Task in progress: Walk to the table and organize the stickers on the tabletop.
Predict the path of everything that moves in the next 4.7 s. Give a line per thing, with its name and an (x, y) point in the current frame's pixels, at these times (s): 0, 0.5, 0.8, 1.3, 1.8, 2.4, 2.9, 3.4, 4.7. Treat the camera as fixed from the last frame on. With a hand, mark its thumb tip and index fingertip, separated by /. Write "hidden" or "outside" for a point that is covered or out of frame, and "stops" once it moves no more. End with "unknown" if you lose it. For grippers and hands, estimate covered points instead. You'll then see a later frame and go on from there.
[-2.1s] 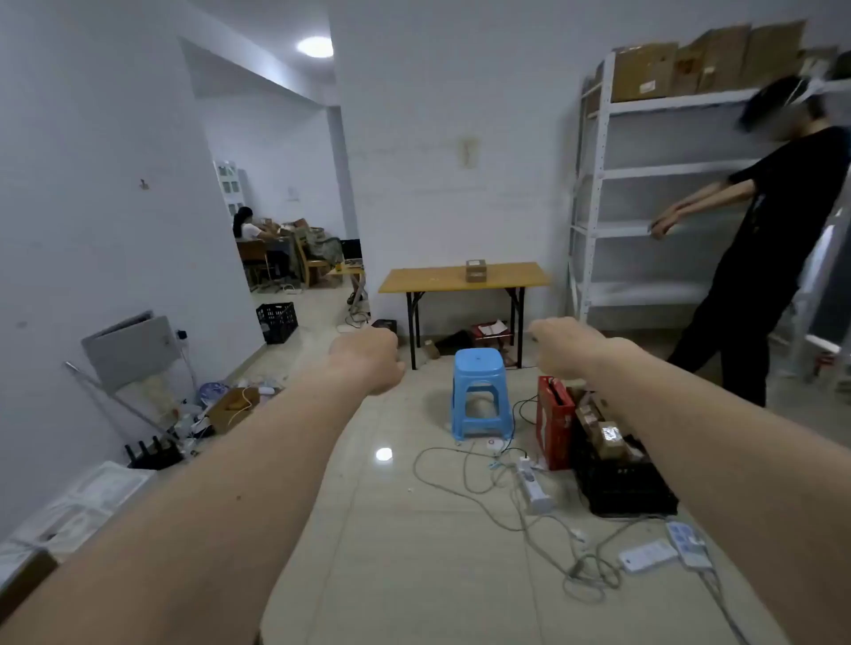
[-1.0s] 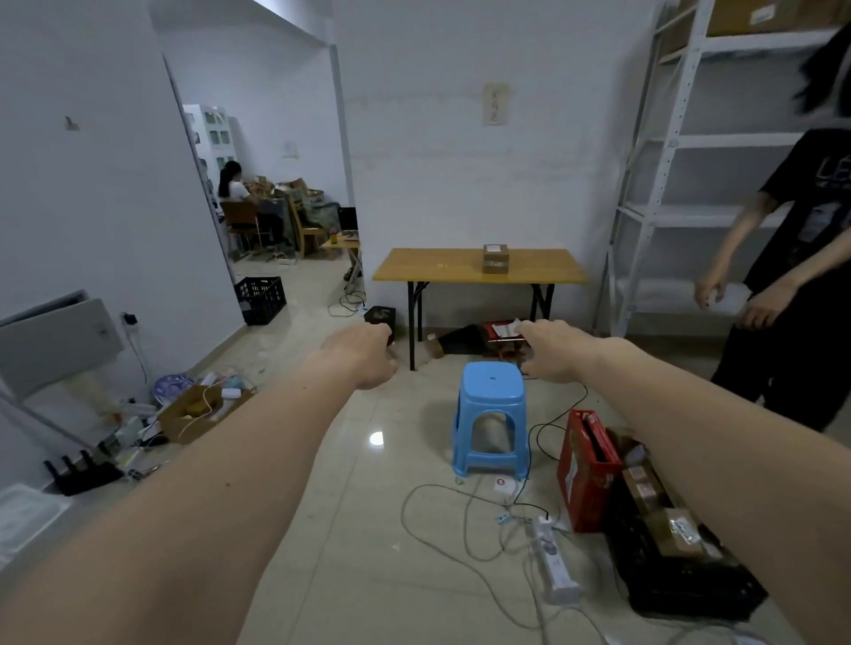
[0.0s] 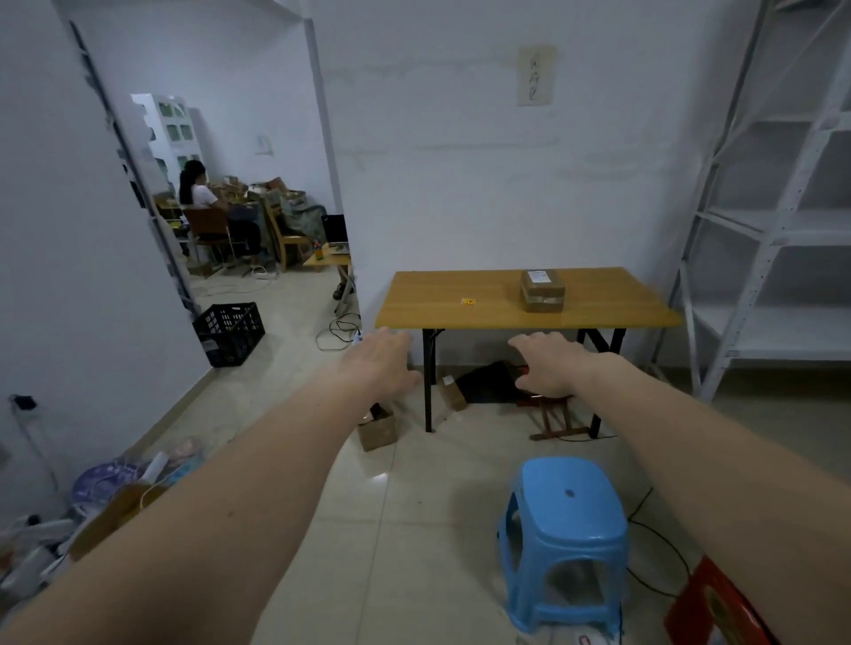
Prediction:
left hand: (416, 372)/(407, 342) (398, 304)/(394, 289) (397, 285)/(395, 276) (445, 272)/(443, 264) (477, 264)/(477, 257) (500, 256)/(501, 251) (514, 280)/(511, 274) (508, 302)/(503, 297) (465, 311)/(454, 301)
right hand: (520, 379)/(511, 343) (462, 312)/(463, 295) (447, 285)/(450, 269) (479, 272)/(481, 261) (507, 263)/(508, 253) (518, 258)/(519, 250) (516, 277)/(513, 269) (518, 294)/(514, 288) (468, 307)/(468, 298)

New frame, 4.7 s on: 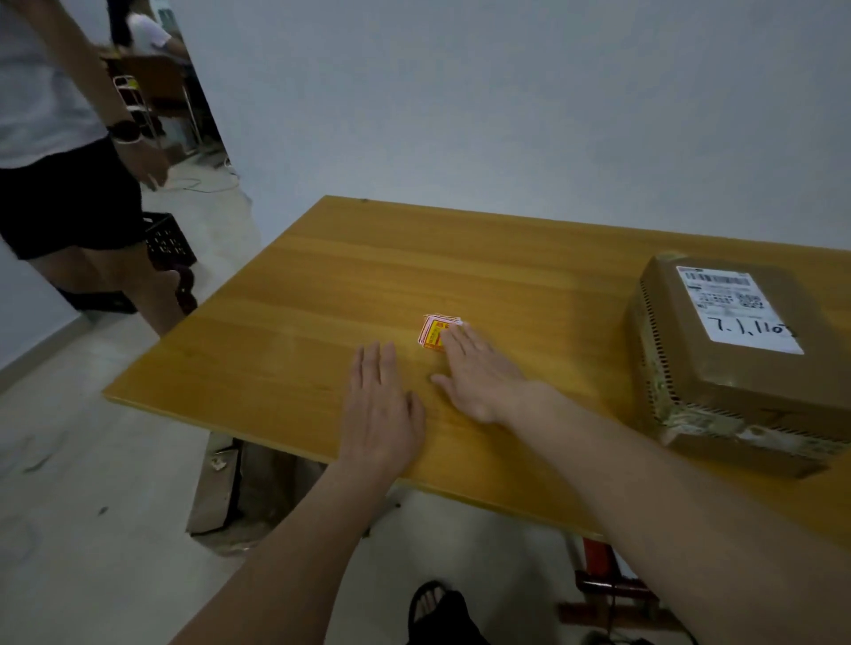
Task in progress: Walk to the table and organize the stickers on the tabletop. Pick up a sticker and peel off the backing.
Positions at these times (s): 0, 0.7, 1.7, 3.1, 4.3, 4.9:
yellow and red fragile sticker: (441, 334) (457, 393) (524, 489) (682, 537) (667, 542) (665, 541)
stack of yellow and red stickers: (439, 330) (447, 346) stops
left hand: (414, 391)/(385, 344) (407, 397)/(405, 367) (525, 527)/(524, 479) (717, 577)/(726, 590) (687, 593)/(702, 597) (683, 592)/(709, 592)
right hand: (432, 372)/(444, 329) (454, 435)/(452, 388) (533, 496)/(526, 467) (742, 573)/(764, 627) (731, 596)/(727, 633) (724, 595)/(731, 629)

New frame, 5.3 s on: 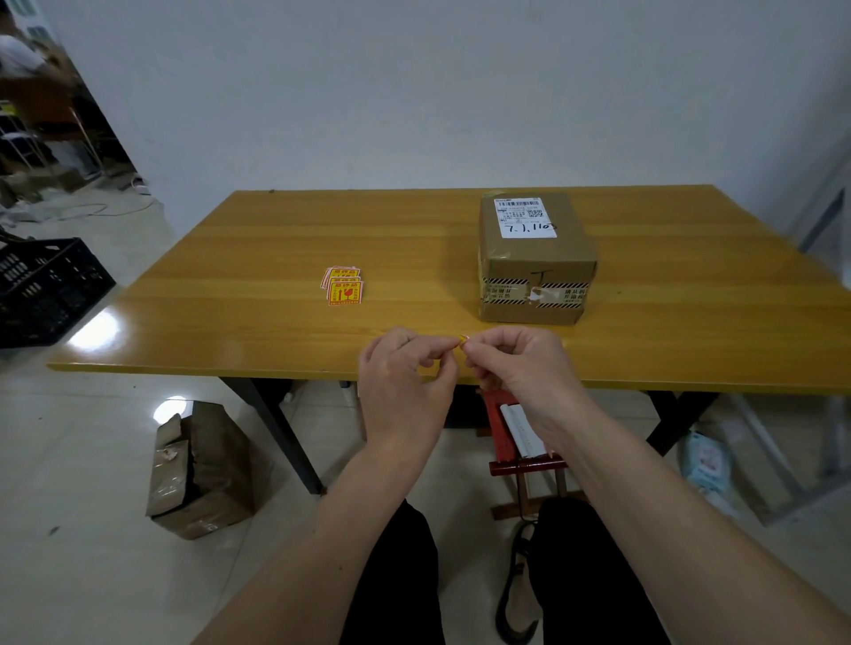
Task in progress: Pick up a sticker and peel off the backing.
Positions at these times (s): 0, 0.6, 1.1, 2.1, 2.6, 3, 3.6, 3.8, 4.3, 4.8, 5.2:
yellow and red fragile sticker: (461, 340) (462, 345) (460, 346) (459, 354) (456, 354) (460, 351) (459, 350) (458, 349) (456, 350) (464, 351) (463, 363)

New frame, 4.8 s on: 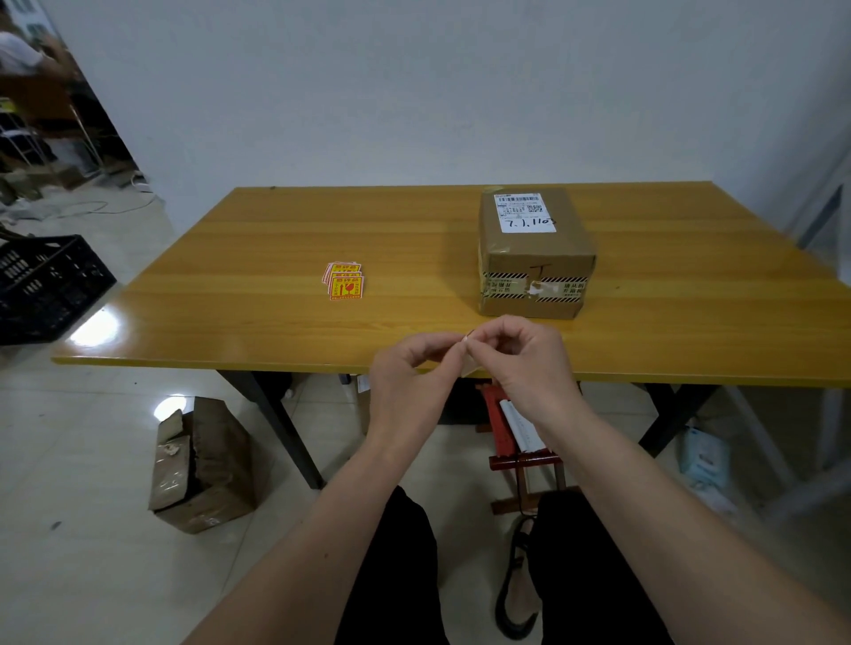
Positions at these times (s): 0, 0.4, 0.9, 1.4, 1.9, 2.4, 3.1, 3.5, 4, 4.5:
yellow and red fragile sticker: (464, 342) (463, 353) (454, 348) (431, 347) (416, 339) (413, 317) (448, 334) (458, 345) (456, 346) (459, 337)
white sticker backing paper: hidden hidden (473, 340) (469, 346) (489, 317) (454, 315) stops
left hand: (466, 345)/(476, 334) (459, 343)/(464, 345) (436, 337)/(444, 340) (399, 340)/(406, 341) (384, 328)/(383, 331) (383, 312)/(386, 313) (416, 322)/(423, 321) (427, 327)/(434, 327) stops
right hand: (464, 344)/(464, 349) (466, 350)/(467, 355) (483, 358)/(487, 356) (494, 347)/(496, 348) (493, 323)/(493, 326) (466, 319)/(456, 312) (487, 329)/(477, 323) (482, 330)/(475, 336) (483, 319)/(487, 335) (474, 338)/(483, 351)

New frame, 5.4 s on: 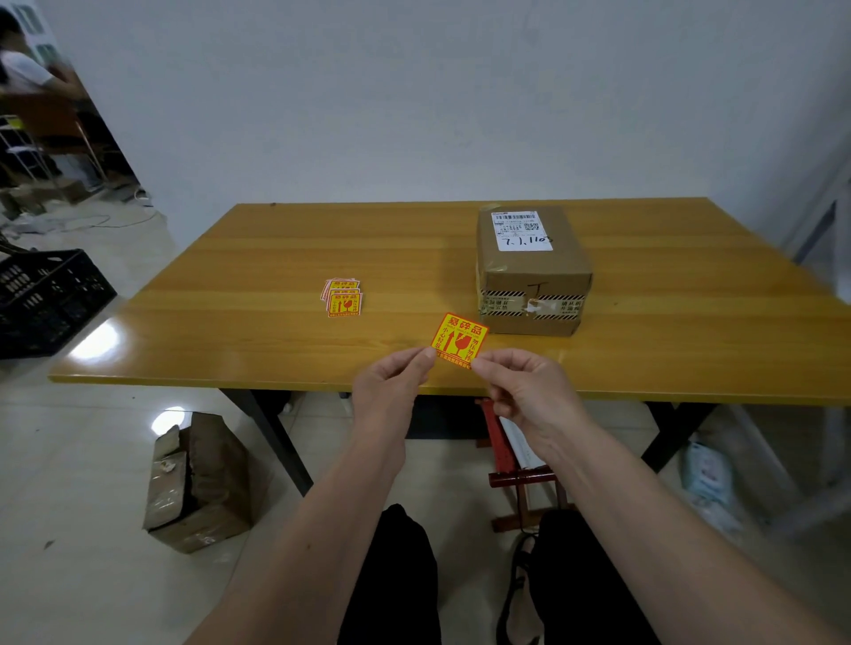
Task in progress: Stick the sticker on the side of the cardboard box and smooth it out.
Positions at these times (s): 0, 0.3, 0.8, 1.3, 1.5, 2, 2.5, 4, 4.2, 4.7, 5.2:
yellow and red fragile sticker: (459, 340) (469, 341) (517, 333) (553, 316) (560, 299) (566, 296) (564, 293) (561, 288) (558, 288) stops
left hand: (436, 347)/(431, 346) (443, 336)/(441, 332) (498, 333)/(499, 329) (536, 316)/(539, 314) (540, 298)/(540, 297) (548, 294)/(549, 294) (547, 294)/(546, 293) (557, 296)/(531, 251) (553, 299)/(533, 251) (539, 304)/(530, 255) (552, 296)/(528, 257)
right hand: (468, 366)/(470, 362) (483, 366)/(486, 364) (534, 341)/(534, 351) (565, 325)/(566, 327) (573, 308)/(575, 310) (580, 305)/(581, 308) (578, 300)/(582, 302) (562, 279)/(576, 249) (565, 275)/(568, 252) (536, 298)/(566, 253) (563, 285)/(569, 257)

